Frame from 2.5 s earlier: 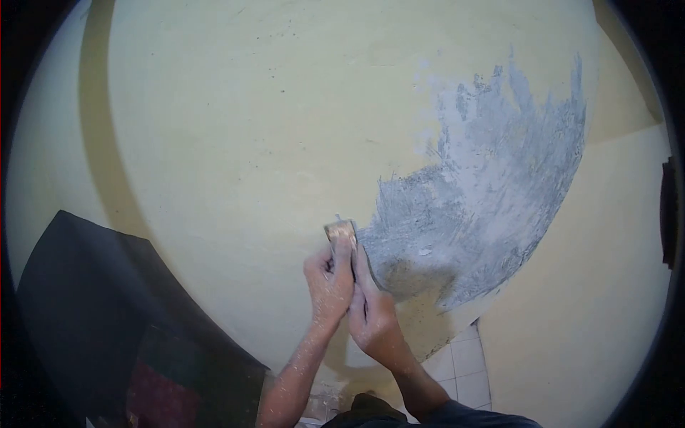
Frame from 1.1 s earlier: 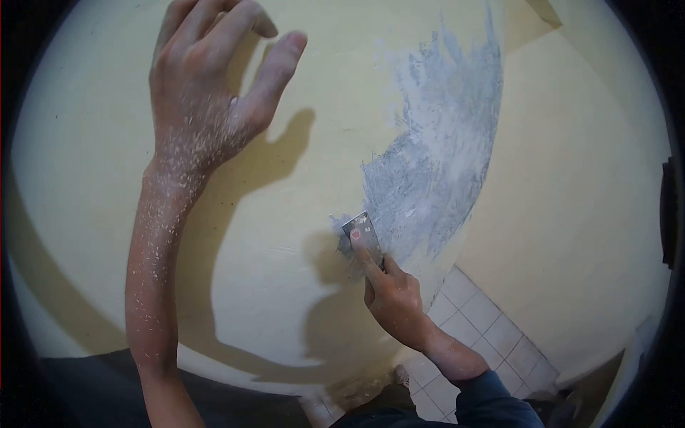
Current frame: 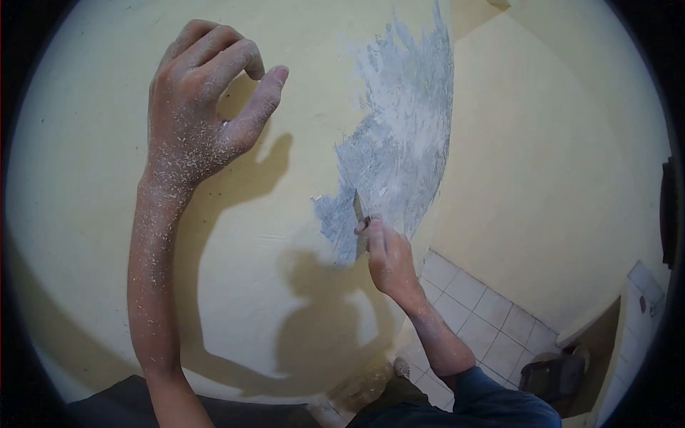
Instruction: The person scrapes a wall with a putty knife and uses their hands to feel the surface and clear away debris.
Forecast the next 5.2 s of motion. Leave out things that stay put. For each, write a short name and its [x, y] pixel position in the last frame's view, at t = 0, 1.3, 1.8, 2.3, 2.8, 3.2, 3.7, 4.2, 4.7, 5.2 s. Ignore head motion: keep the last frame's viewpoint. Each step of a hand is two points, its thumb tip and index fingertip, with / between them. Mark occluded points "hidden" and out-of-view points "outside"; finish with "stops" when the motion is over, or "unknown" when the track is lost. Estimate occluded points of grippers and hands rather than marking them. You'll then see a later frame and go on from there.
putty knife with wooden handle: [365, 221] [355, 219] [356, 222] [351, 217] [348, 210] [360, 235] [431, 297] [356, 274] [355, 260] [359, 254]
left hand: [259, 71]/[244, 76] [263, 75]/[245, 81] [270, 78]/[249, 82] [268, 78]/[246, 82] [259, 82]/[238, 86] [259, 78]/[254, 51] [386, 321]/[379, 318] [340, 258]/[349, 265] [336, 232]/[355, 258] [338, 224]/[360, 254]
right hand: [370, 225]/[367, 224] [345, 208]/[354, 229] [344, 212]/[353, 230] [338, 207]/[348, 224] [338, 203]/[346, 218] [349, 224]/[349, 230] [425, 292]/[421, 292] [378, 305]/[376, 316] [368, 279]/[367, 290] [372, 276]/[370, 289]

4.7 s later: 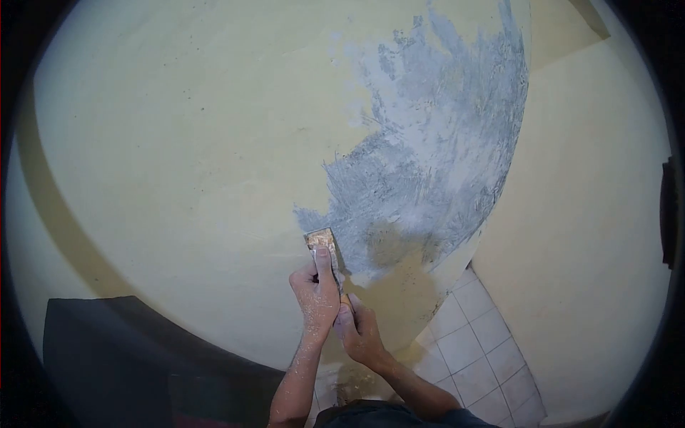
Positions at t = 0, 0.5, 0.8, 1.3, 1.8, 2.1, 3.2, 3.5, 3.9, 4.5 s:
putty knife with wooden handle: [335, 280] [339, 277] [340, 275] [341, 279] [341, 279] [339, 276] [332, 272] [334, 279] [340, 267] [345, 257]
left hand: [321, 248]/[336, 278] [323, 241]/[339, 278] [324, 237]/[342, 272] [324, 241]/[340, 280] [322, 239]/[334, 280] [319, 235]/[335, 273] [310, 225]/[326, 265] [317, 233]/[331, 275] [322, 222]/[336, 264] [324, 208]/[342, 253]
right hand: [341, 303]/[338, 312] [341, 304]/[339, 313] [346, 298]/[343, 311] [349, 303]/[343, 320] [348, 304]/[344, 319] [347, 299]/[343, 312] [337, 300]/[333, 312] [341, 304]/[336, 318] [345, 293]/[339, 308] [353, 289]/[348, 302]

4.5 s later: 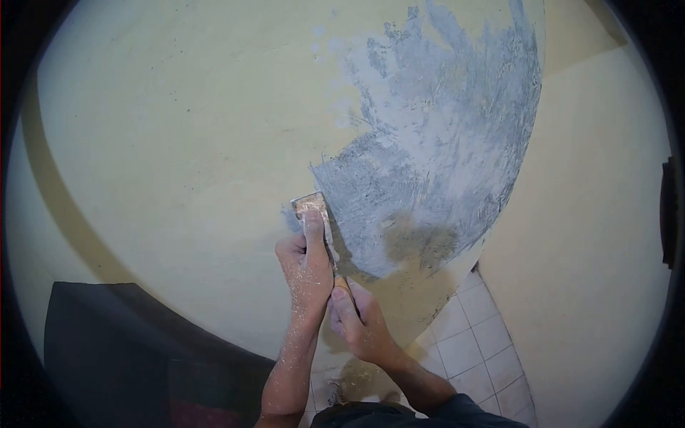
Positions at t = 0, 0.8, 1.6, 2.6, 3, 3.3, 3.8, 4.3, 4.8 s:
putty knife with wooden handle: [331, 262] [330, 260] [331, 275] [326, 273] [328, 280] [325, 270] [327, 274] [329, 273] [324, 264]
left hand: [311, 211]/[328, 258] [307, 216]/[327, 258] [309, 228]/[332, 262] [302, 222]/[326, 257] [308, 228]/[331, 258] [306, 222]/[324, 259] [307, 218]/[321, 263] [304, 216]/[329, 250] [297, 212]/[323, 250]

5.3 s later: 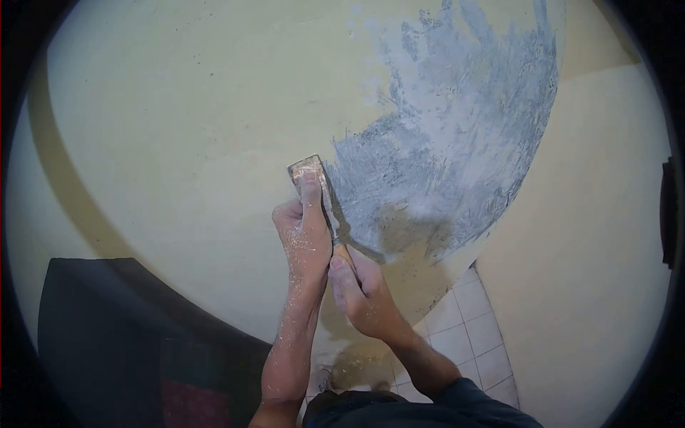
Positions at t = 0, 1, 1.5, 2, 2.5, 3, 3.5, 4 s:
putty knife with wooden handle: [331, 230] [345, 246] [349, 242] [356, 231] [351, 230] [355, 234] [348, 252] [344, 254]
left hand: [308, 173]/[327, 224] [335, 187]/[339, 237] [335, 180]/[344, 228] [335, 161]/[348, 213] [326, 171]/[340, 218] [331, 171]/[350, 213] [326, 195]/[348, 233] [324, 200]/[345, 239]
right hand: [337, 266]/[330, 275] [346, 268]/[339, 286] [353, 267]/[343, 285] [357, 258]/[349, 280] [360, 259]/[348, 279] [359, 262]/[351, 282] [348, 278]/[347, 282] [346, 285]/[349, 291]

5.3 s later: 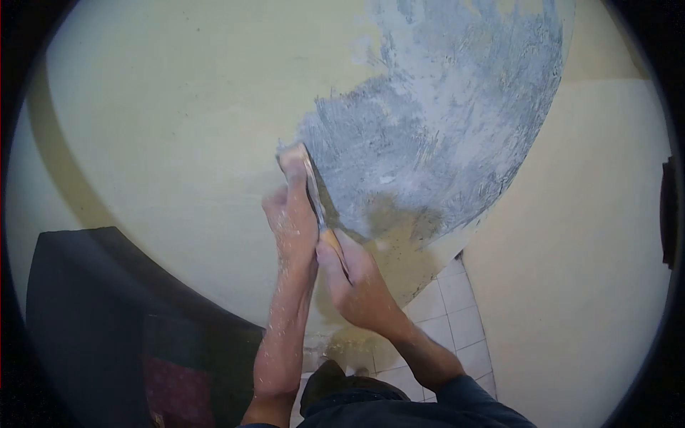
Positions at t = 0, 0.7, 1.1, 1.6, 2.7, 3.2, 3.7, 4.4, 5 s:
putty knife with wooden handle: [319, 218] [308, 214] [310, 222] [305, 217] [314, 212] [298, 195] [412, 358] [448, 297] [345, 204]
left hand: [292, 156]/[320, 192] [290, 150]/[312, 187] [293, 154]/[301, 210] [293, 153]/[303, 202] [292, 149]/[314, 182] [274, 135]/[295, 183] [392, 338]/[390, 344] [317, 312]/[322, 321] [173, 61]/[162, 69]
right hand: [317, 246]/[319, 247] [310, 243]/[304, 251] [313, 243]/[307, 258] [308, 240]/[299, 260] [317, 237]/[309, 261] [309, 226]/[305, 249] [422, 368]/[415, 378] [445, 318]/[449, 300] [352, 242]/[340, 189]

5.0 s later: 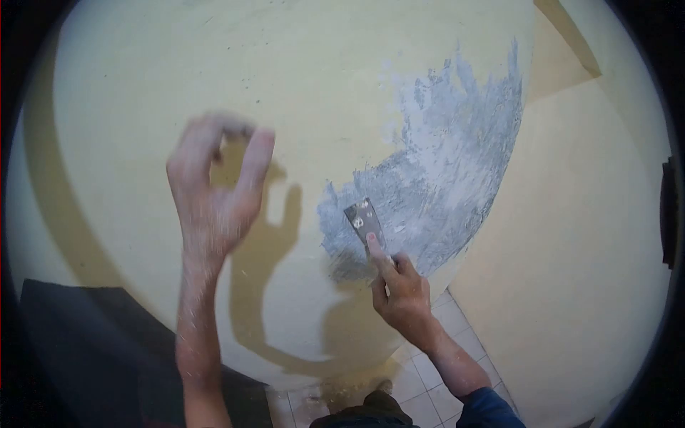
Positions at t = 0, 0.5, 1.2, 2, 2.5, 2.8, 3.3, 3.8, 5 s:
putty knife with wooden handle: [377, 251] [363, 230] [416, 316] [375, 269] [393, 223] [379, 235] [383, 233] [385, 226] [375, 249]
left hand: [260, 134]/[246, 138] [328, 56]/[332, 2] [330, 221]/[333, 172] [352, 242]/[364, 261] [353, 209]/[374, 228] [338, 206]/[363, 228] [334, 201]/[362, 224] [334, 206]/[355, 229] [336, 217]/[359, 247]
right hand: [384, 281]/[374, 241] [361, 263]/[357, 215] [415, 327]/[419, 304] [416, 302]/[414, 272] [484, 220]/[450, 255] [474, 236]/[439, 271] [448, 259]/[431, 282] [465, 235]/[438, 264] [415, 282]/[422, 297]

